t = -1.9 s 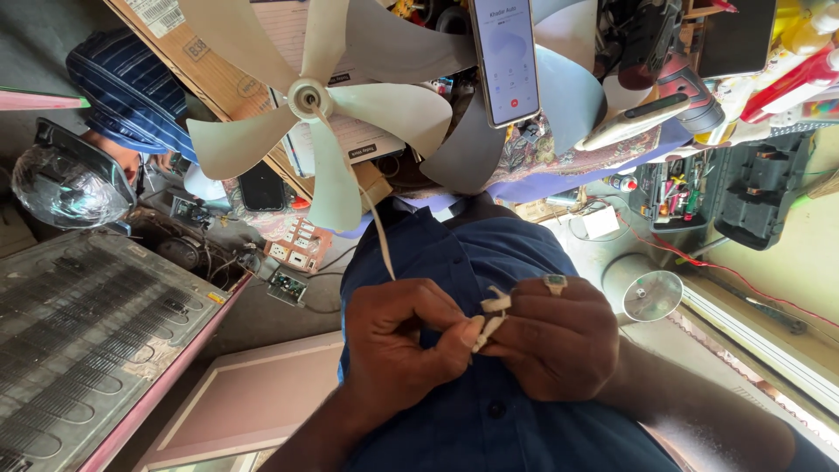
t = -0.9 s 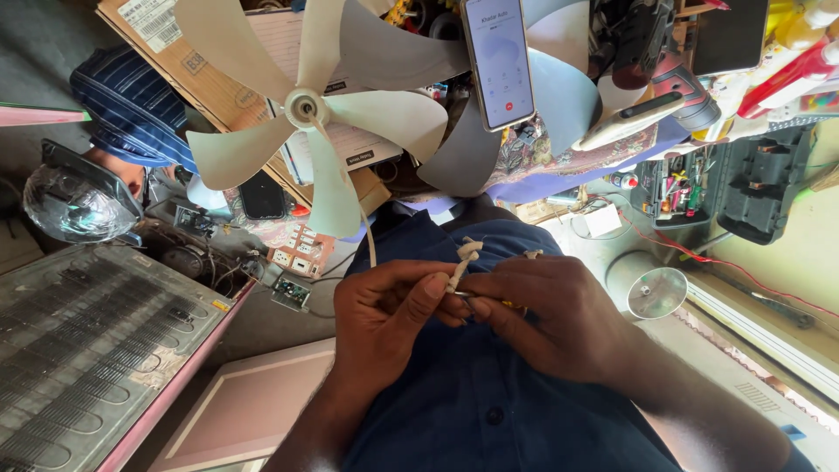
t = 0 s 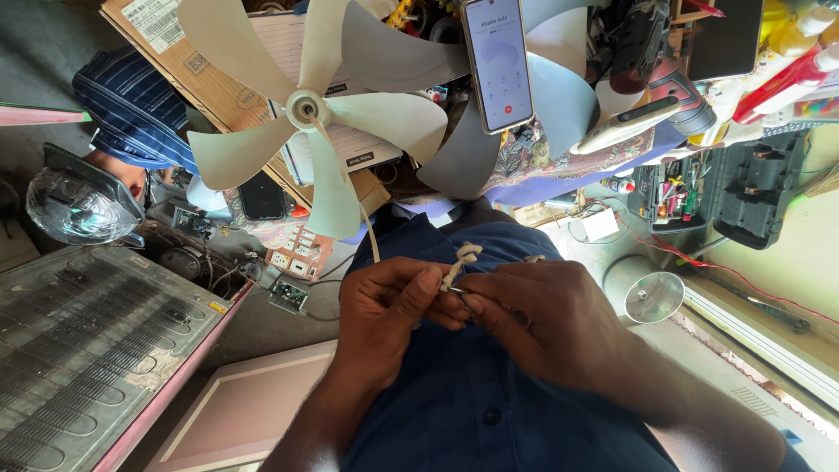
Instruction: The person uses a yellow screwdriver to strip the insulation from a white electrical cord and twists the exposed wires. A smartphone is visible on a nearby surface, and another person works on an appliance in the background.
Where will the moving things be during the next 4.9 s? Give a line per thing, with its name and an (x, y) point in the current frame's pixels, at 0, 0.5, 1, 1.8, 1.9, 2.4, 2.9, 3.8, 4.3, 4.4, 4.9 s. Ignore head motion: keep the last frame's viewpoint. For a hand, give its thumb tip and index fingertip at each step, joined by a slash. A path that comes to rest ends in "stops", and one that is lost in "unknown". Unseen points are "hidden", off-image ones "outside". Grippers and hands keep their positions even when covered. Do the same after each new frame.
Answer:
white knotted cord: (375, 250) (374, 253) (356, 263) (396, 251) (393, 253) (347, 279) (364, 286) (379, 274) (378, 273) (387, 266) (391, 268)
yellow screwdriver: (461, 292) (463, 280) (465, 280) hidden hidden hidden hidden hidden (520, 322) (528, 325) (470, 311)
left hand: (430, 275)/(450, 274) (441, 285)/(448, 267) (447, 290)/(448, 267) (449, 285)/(440, 293) (427, 284)/(433, 279) (443, 351)/(439, 318) (421, 383)/(424, 357) (456, 373)/(450, 338) (457, 349)/(442, 321) (459, 351)/(448, 325) (452, 341)/(440, 292)
right hand: (476, 304)/(465, 285) (483, 300)/(473, 267) (476, 293)/(468, 274) (480, 339)/(475, 328) (479, 335)/(478, 317) (467, 331)/(462, 310) (469, 352)/(445, 330) (477, 333)/(457, 306) (483, 341)/(484, 320) (490, 344)/(486, 333) (475, 316)/(475, 292)

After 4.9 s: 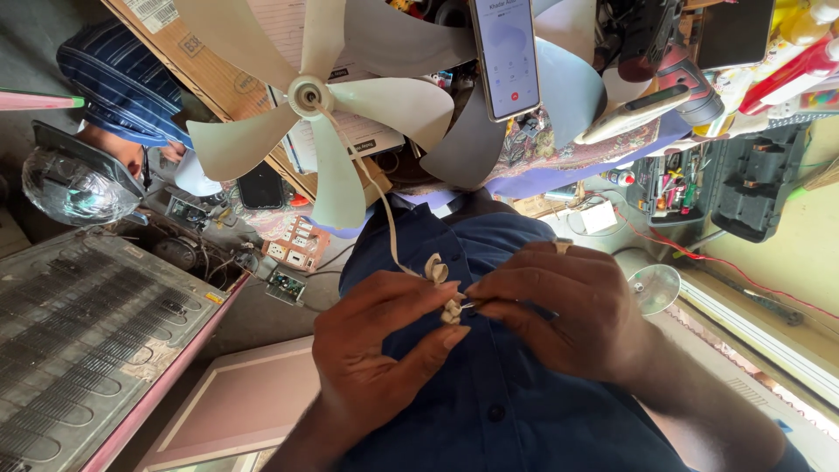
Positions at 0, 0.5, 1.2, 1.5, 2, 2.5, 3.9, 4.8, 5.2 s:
white knotted cord: (396, 260) (433, 233) (383, 264) (377, 267) (348, 282) (339, 279) (347, 287) (344, 278) (373, 265)
yellow screwdriver: (477, 304) (473, 310) (471, 311) (472, 313) (467, 320) (517, 295) (523, 293) (486, 307) (469, 313)
left hand: (459, 335)/(447, 285) (454, 313)/(439, 264) (442, 319)/(460, 294) (457, 321)/(463, 303) (448, 333)/(455, 310) (450, 315)/(445, 277) (444, 312)/(460, 285) (434, 308)/(444, 304) (465, 327)/(451, 303)
right hand: (482, 310)/(482, 285) (482, 318)/(485, 291) (496, 302)/(487, 292) (489, 319)/(479, 299) (478, 324)/(472, 307) (484, 309)/(483, 290) (477, 307)/(478, 293) (474, 311)/(468, 307) (471, 318)/(477, 302)

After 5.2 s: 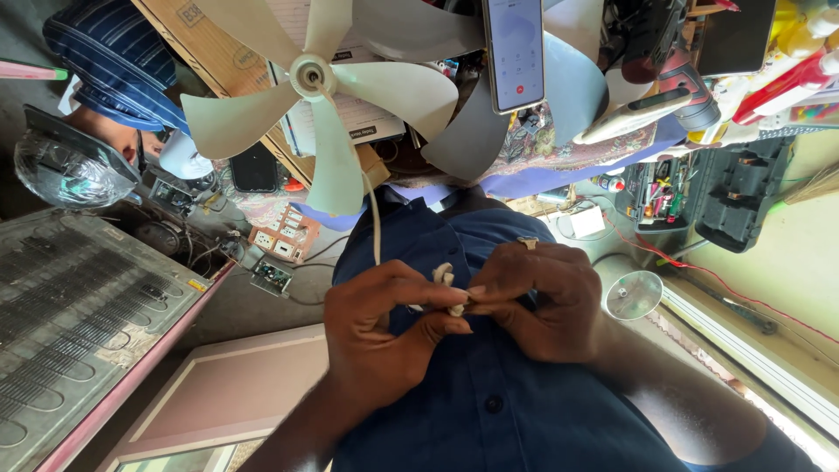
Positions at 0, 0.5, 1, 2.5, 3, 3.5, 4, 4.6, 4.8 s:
white knotted cord: (378, 252) (333, 282) (348, 277) (366, 261) (368, 260) (341, 219) (345, 269) (367, 260) (361, 261)
yellow screwdriver: (472, 305) (531, 297) hidden (469, 320) (595, 272) (561, 308) (528, 342) (520, 349) (519, 341)
left hand: (468, 319)/(456, 294) (441, 294)/(453, 282) (460, 323)/(459, 294) (454, 327)/(462, 307) (456, 321)/(469, 313) (450, 305)/(423, 272) (474, 287)/(462, 265) (470, 298)/(461, 272) (474, 289)/(464, 268)
right hand: (474, 310)/(481, 295) (481, 294)/(475, 286) (488, 299)/(484, 297) (479, 305)/(484, 308) (487, 329)/(491, 323) (502, 297)/(510, 274) (473, 271)/(491, 258) (477, 280)/(488, 265) (482, 279)/(487, 261)

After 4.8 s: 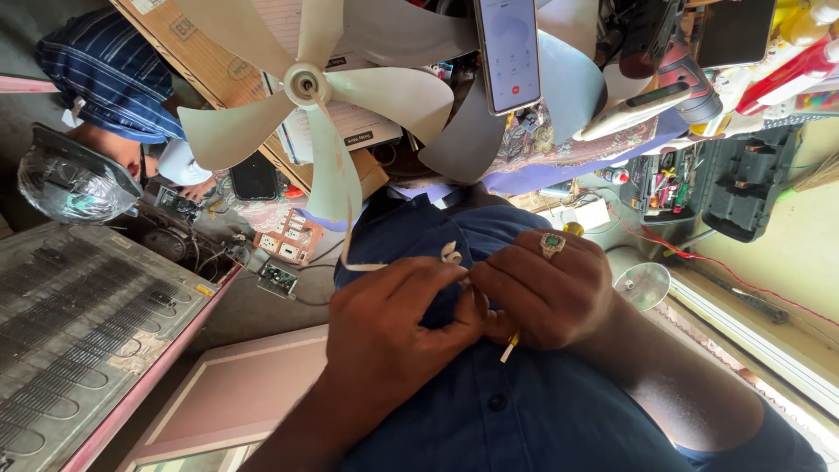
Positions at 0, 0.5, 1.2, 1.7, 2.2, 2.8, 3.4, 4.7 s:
white knotted cord: (354, 267) (375, 242) (340, 269) (342, 269) (339, 269) (335, 263) (372, 243) (341, 270)
yellow screwdriver: (513, 342) (508, 340) (544, 265) (532, 271) (558, 257) (539, 306) (514, 302) (476, 296)
left hand: (467, 292)/(456, 271) (463, 290)/(454, 269) (470, 294)/(471, 260) (464, 283)/(458, 259) (475, 293)/(476, 264) (454, 287)/(465, 256) (413, 272)/(433, 307) (457, 304)/(435, 300)
right hand: (475, 281)/(479, 263) (468, 284)/(473, 269) (481, 296)/(495, 267) (480, 284)/(496, 265) (523, 265)/(533, 225) (568, 250)/(540, 246) (497, 305)/(474, 278) (487, 307)/(468, 283)

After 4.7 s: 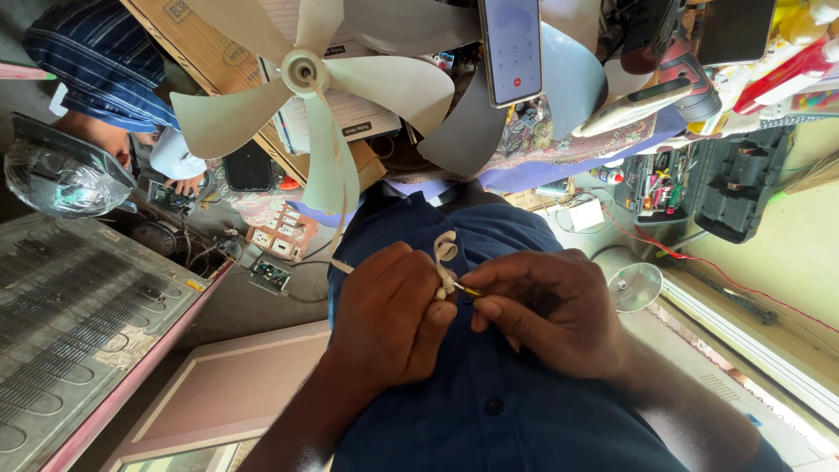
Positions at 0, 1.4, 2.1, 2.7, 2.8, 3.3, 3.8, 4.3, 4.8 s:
white knotted cord: (341, 265) (376, 278) (391, 261) (395, 270) (397, 268) (413, 255) (400, 254) (389, 277) (398, 267)
yellow screwdriver: (477, 294) hidden (491, 323) (496, 322) (497, 322) (502, 321) (502, 332) (505, 364) (543, 336)
left hand: (460, 301)/(436, 297) (465, 313)/(435, 362) (469, 313)/(463, 314) (481, 314)/(457, 369) (469, 304)/(453, 360) (462, 296)/(456, 338) (478, 316)/(472, 333) (491, 350)/(472, 368) (460, 320)/(458, 343)
right hand: (489, 305)/(470, 280) (509, 337)/(517, 329) (513, 325)/(499, 324) (529, 330)/(549, 323) (524, 325)/(541, 316) (532, 321)/(512, 321) (517, 344)/(517, 326) (529, 363)/(540, 349) (524, 357)/(532, 339)

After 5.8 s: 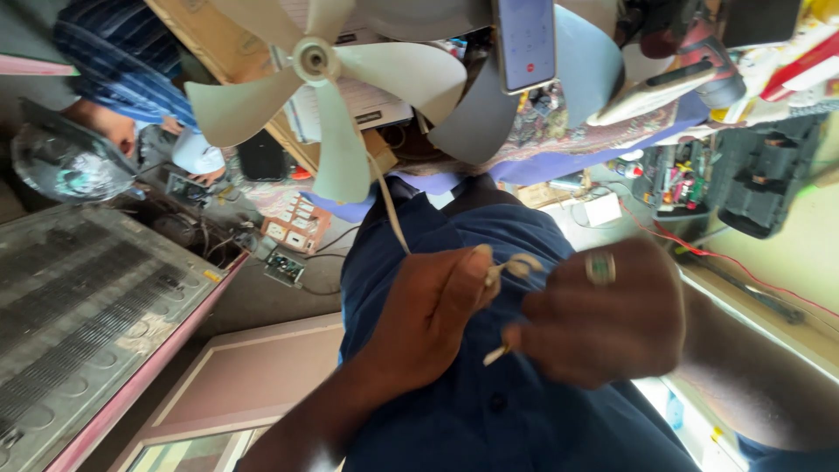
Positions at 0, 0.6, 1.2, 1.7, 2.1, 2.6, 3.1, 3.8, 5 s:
white knotted cord: (402, 243) (389, 248) (349, 263) (358, 252) (360, 238) (354, 241) (347, 257) (364, 252) (371, 256)
yellow screwdriver: (501, 351) (553, 261) (561, 253) (567, 250) (585, 254) (572, 240) (563, 225) (556, 256) (577, 253)
left hand: (482, 256)/(478, 301) (478, 268)/(481, 307) (504, 292)/(486, 266) (482, 290)/(472, 268) (480, 287)/(472, 267) (480, 275)/(472, 255) (482, 275)/(472, 253) (479, 276)/(471, 254) (492, 276)/(486, 254)
right hand: (521, 329)/(519, 313) (512, 281)/(510, 252) (512, 276)/(520, 264) (534, 305)/(547, 287) (541, 286)/(553, 276) (518, 280)/(511, 255) (511, 269)/(516, 261) (499, 267)/(502, 253) (513, 259)/(519, 245)

